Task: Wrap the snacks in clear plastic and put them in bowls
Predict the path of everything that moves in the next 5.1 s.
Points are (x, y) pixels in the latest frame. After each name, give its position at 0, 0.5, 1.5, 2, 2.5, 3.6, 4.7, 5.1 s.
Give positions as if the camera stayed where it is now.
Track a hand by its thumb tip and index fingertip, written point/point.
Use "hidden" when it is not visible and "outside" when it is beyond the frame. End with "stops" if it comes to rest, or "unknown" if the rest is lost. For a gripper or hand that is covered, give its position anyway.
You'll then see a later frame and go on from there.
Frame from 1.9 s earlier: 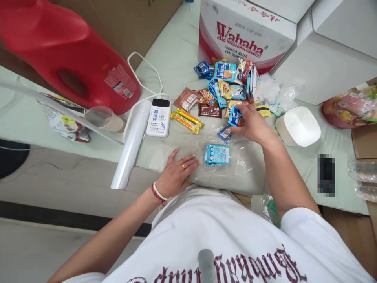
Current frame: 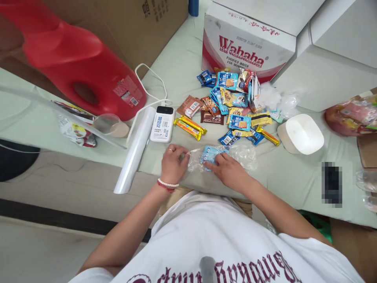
stack of light blue snack packets: (212, 155) (218, 158) (278, 140) (291, 132) stops
clear plastic sheet: (219, 156) (228, 157) (279, 140) (291, 133) stops
clear plastic sheet: hidden hidden hidden hidden (262, 123) (227, 159) (222, 161) (223, 160)
left hand: (189, 153)/(189, 154) (216, 161)/(218, 159) (221, 172)/(224, 158) (197, 168)/(201, 167) (213, 167)/(212, 162) (213, 153)/(209, 152) (208, 138)/(202, 141) (217, 154)/(206, 143)
right hand: (215, 170)/(203, 163) (238, 159)/(241, 151) (292, 144)/(295, 136) (302, 119)/(304, 122) (259, 130)/(260, 132) (251, 153)/(253, 155) (248, 147)/(243, 151) (236, 159)/(239, 156)

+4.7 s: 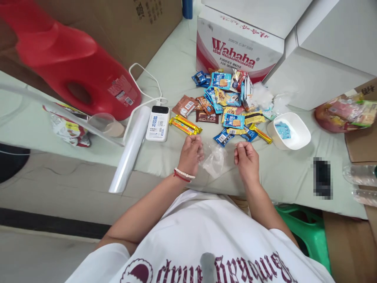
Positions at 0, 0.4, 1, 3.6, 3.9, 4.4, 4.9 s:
blue biscuit packets: (234, 121) (234, 121) (234, 121) (217, 99) (212, 101) (228, 93) (214, 98)
clear plastic sheet: (217, 159) (218, 158) (236, 172) (220, 168) stops
left hand: (203, 136)/(197, 139) (211, 149)/(200, 140) (192, 152)/(185, 154) (206, 164)/(208, 150) stops
right hand: (241, 143)/(237, 148) (230, 155)/(233, 153) (257, 155)/(258, 152) (218, 99)/(221, 98) (212, 104)/(220, 98) (223, 89)/(226, 86) (213, 98)/(215, 91)

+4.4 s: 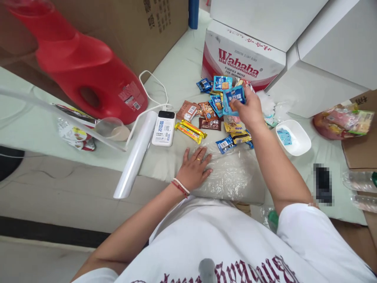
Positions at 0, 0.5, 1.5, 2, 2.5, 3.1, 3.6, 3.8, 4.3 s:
blue biscuit packets: (233, 101) (218, 104) (239, 97) (246, 129) (249, 175) (221, 169) stops
clear plastic sheet: (229, 175) (229, 175) (229, 175) (229, 175) (229, 175) (229, 175) (227, 171) (225, 167) (224, 168)
left hand: (211, 170)/(212, 157) (211, 170)/(212, 157) (210, 169)/(211, 158) (210, 168)/(211, 155) (208, 174)/(207, 155) (190, 198)/(202, 196) (198, 167)/(194, 173) (197, 160)/(193, 155) (200, 158)/(191, 148)
right hand: (229, 97)/(231, 94) (217, 104)/(219, 98) (233, 97)/(237, 92) (241, 126)/(242, 117) (246, 176)/(247, 175) (243, 195)/(236, 188) (251, 177)/(245, 176) (249, 152)/(244, 150) (220, 150)/(219, 148)

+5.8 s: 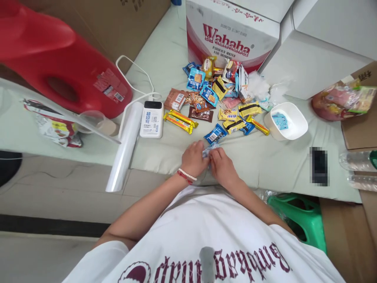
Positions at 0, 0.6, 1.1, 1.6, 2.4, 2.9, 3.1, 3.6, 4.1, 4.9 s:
blue biscuit packets: (210, 151) (262, 140) (284, 131) stops
clear plastic sheet: (210, 151) (262, 139) (284, 131) stops
clear plastic sheet: hidden hidden (257, 86) (255, 86) (227, 146) (218, 149) (221, 147) (219, 147) (225, 146) (226, 149)
left hand: (207, 156)/(205, 152) (222, 163)/(224, 154) (185, 158)/(182, 153) (184, 156)/(185, 157) (227, 144)/(225, 141) (220, 154)/(217, 149) (218, 151)/(220, 152) (218, 150)/(218, 152) (209, 146)/(208, 149) (212, 137)/(208, 146)
right hand: (212, 159)/(208, 157) (259, 150)/(259, 142) (292, 123)/(287, 122) (260, 80)/(269, 81) (231, 143)/(233, 145) (227, 143)/(226, 144) (224, 147)/(223, 143) (218, 153)/(220, 147) (231, 147)/(233, 146) (244, 134)/(244, 136)

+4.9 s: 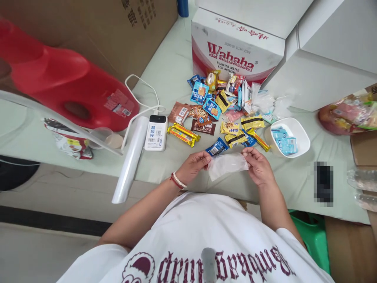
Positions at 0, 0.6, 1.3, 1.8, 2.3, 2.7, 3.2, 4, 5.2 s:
clear plastic sheet: (227, 165) (222, 160) (217, 167) (220, 156) (224, 158) (226, 166) (223, 165) (211, 175) (211, 175)
yellow snack packets: (230, 129) (230, 129) (230, 129) (230, 129) (230, 129) (230, 129) (230, 129) (231, 124) (206, 165)
left hand: (213, 157)/(208, 163) (199, 149)/(196, 154) (201, 140)/(200, 146) (210, 149)/(202, 148) (219, 151)/(219, 155) (199, 152)/(195, 163) (202, 159)/(199, 165) (198, 183)/(202, 168) (178, 198)/(189, 189)
right hand: (244, 153)/(245, 152) (238, 168)/(230, 167) (220, 161)/(217, 162) (229, 147)/(230, 151) (234, 151)/(233, 156) (260, 153)/(258, 157) (246, 150)/(246, 154) (233, 133)/(232, 119) (222, 199)/(211, 183)

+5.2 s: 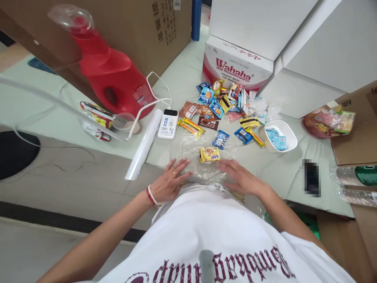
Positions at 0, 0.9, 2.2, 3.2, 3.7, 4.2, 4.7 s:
clear plastic sheet: (206, 161) (208, 154) (199, 152) (216, 158) (227, 145) (285, 128) (278, 128)
yellow snack packets: (210, 155) (210, 155) (205, 154) (208, 151) (227, 145) (286, 128) (278, 128)
left hand: (183, 182)/(194, 174) (186, 163)/(189, 163) (187, 148)/(193, 147) (214, 155)/(204, 141) (227, 160)/(228, 146) (207, 153)/(208, 145) (186, 156)/(187, 153)
right hand: (223, 182)/(214, 166) (230, 151)/(230, 157) (213, 161)/(202, 158) (227, 156)/(226, 152) (228, 146)/(226, 145) (298, 125)/(294, 125) (285, 106)/(284, 106)

